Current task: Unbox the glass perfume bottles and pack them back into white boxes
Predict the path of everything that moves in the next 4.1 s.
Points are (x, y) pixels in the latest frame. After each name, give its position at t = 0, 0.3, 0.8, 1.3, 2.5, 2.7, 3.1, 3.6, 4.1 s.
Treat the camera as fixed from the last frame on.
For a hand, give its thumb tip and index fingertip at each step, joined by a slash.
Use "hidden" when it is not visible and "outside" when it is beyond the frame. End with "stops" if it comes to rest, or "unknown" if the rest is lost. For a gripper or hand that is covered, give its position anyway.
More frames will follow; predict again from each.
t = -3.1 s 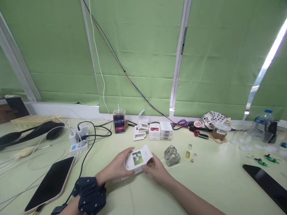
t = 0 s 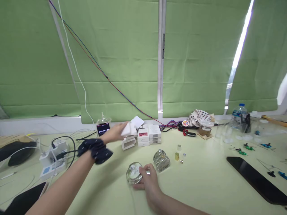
white perfume box with white blossom picture: (132, 127) (141, 120) (136, 123) stops
round clear glass perfume bottle: (134, 173) (136, 171) (129, 179) (131, 184) (140, 161) (140, 160) (139, 163) stops
silver perfume cap: (148, 173) (148, 170) (141, 170) hidden hidden hidden hidden (165, 179) (166, 179)
left hand: (129, 139)/(131, 125) (142, 139)/(141, 127) (135, 185)/(139, 168) (138, 186)/(145, 167) (142, 161)/(143, 149) (142, 160)/(142, 148) (138, 163)/(137, 151) (138, 169)/(137, 161) (140, 174)/(142, 160)
right hand: (139, 163)/(144, 170) (141, 160)/(146, 167) (134, 171)/(137, 171) (139, 173)/(138, 171) (150, 173)/(147, 175) (154, 179)/(149, 178) (152, 178)/(146, 178) (172, 181)/(163, 183) (162, 143)/(160, 141)

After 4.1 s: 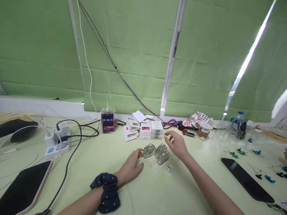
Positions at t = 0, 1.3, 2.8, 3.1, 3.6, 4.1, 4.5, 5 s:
white perfume box with yellow flower picture: (157, 125) (158, 121) (128, 155) (127, 156) (128, 157) (124, 164) (121, 165) (119, 151)
left hand: (142, 164)/(144, 152) (139, 157)/(138, 147) (126, 164)/(131, 145) (125, 163)/(133, 146) (122, 167)/(132, 143) (117, 178)/(122, 161) (108, 179)/(119, 155) (116, 154)/(115, 134)
right hand: (166, 138)/(164, 136) (160, 126)/(160, 122) (131, 157)/(134, 151) (129, 158)/(136, 154) (136, 153)/(132, 151) (131, 159)/(128, 155) (129, 166)/(130, 157) (131, 155)/(128, 152)

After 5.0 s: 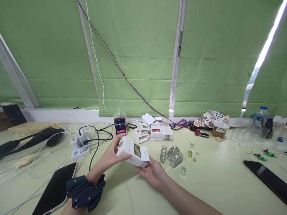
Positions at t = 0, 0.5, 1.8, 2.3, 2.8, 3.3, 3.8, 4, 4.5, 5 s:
white perfume box with yellow flower picture: (133, 152) (125, 148) (126, 139) (133, 143) (133, 142) (139, 142) (137, 131) (146, 115) (153, 122) (153, 122)
plain white inner box insert: (143, 164) (144, 162) (141, 161) (143, 162) (143, 162) (143, 162) (143, 162) (143, 162) (145, 158) (140, 166)
left hand: (131, 155)/(128, 136) (120, 144)/(118, 131) (126, 142)/(129, 135) (141, 144)/(140, 140) (142, 143)/(140, 141) (143, 143)/(141, 142) (135, 127)/(138, 132) (147, 114)/(147, 120) (139, 167)/(140, 155) (124, 176)/(132, 166)
right hand: (144, 156)/(141, 153) (145, 155)/(145, 154) (141, 161)/(142, 149) (143, 157)/(144, 154) (144, 155)/(147, 153) (146, 159)/(153, 149) (142, 167)/(144, 158) (145, 166)/(142, 160) (151, 169)/(146, 157) (147, 166)/(145, 161)

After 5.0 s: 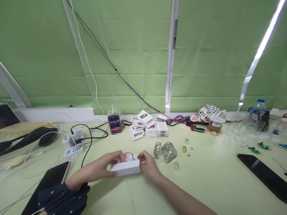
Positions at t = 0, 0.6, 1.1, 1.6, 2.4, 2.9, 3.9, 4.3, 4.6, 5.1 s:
plain white inner box insert: (126, 166) (125, 174) (105, 120) (145, 112) stops
round pinkish glass perfume bottle: (128, 158) (126, 161) (135, 162) (135, 161) (137, 166) (134, 174) (141, 162) (147, 156) (148, 154) (149, 149)
gold perfume cap: hidden hidden hidden hidden (143, 155) (146, 160) (162, 145) (183, 153) (181, 156) (180, 154)
left hand: (113, 175)/(123, 165) (112, 178)/(116, 171) (100, 124)/(98, 122) (142, 115)/(140, 112) (143, 170)/(143, 165) (140, 177)/(142, 172) (146, 164)/(145, 161) (149, 159)/(151, 155) (149, 157)/(151, 153) (150, 155)/(149, 145)
right hand: (140, 163)/(138, 159) (127, 171)/(123, 157) (139, 172)/(136, 157) (139, 171)/(134, 157) (138, 159)/(139, 159) (138, 171)/(141, 166) (154, 147)/(157, 145) (183, 155)/(180, 155) (180, 156)/(177, 156) (179, 156)/(177, 155)

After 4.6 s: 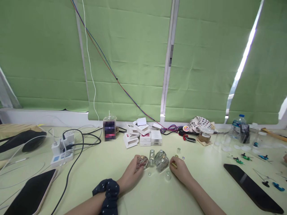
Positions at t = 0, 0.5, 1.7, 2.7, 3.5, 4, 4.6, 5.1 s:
round clear glass perfume bottle: (152, 158) (152, 158) (152, 158) (153, 157) (153, 153) stops
silver perfume cap: (168, 175) (168, 175) (168, 175) (166, 168) (166, 162) (166, 162) (167, 158) (166, 161)
round pinkish glass perfume bottle: (143, 162) (143, 158) (143, 159) (148, 159) (149, 154) stops
gold perfume cap: (174, 165) (173, 164) (177, 165) (176, 156) stops
round clear glass perfume bottle: (163, 164) (163, 164) (163, 164) (163, 163) (162, 155) stops
round clear glass perfume bottle: (160, 157) (160, 157) (160, 157) (160, 156) (159, 149) stops
left hand: (143, 166)/(145, 161) (144, 164)/(143, 153) (144, 166)/(141, 155) (156, 174)/(151, 150) (155, 166)/(148, 145) (149, 165)/(154, 158) (156, 168)/(160, 169) (165, 169)/(166, 159)
right hand: (173, 166)/(170, 165) (172, 166)/(170, 164) (171, 165)/(175, 165) (161, 170)/(163, 149) (163, 164)/(168, 143) (172, 160)/(171, 148) (168, 159)/(167, 156) (164, 162)/(164, 161)

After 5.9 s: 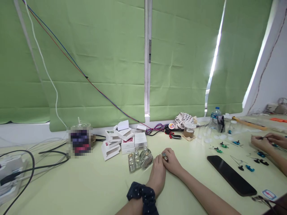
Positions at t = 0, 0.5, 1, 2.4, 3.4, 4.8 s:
white perfume box with white flower on dark green: (140, 139) (140, 139) (140, 141) (90, 206) (105, 196) (99, 187)
left hand: (163, 167)/(165, 156) (149, 196)/(157, 181) (137, 210)/(145, 196) (90, 213)/(109, 175) (98, 207)/(115, 177) (88, 205)/(95, 171)
right hand: (164, 158)/(161, 156) (156, 141)/(156, 142) (143, 140)/(145, 141) (104, 199)/(111, 180) (116, 195)/(122, 179) (112, 187)/(109, 181)

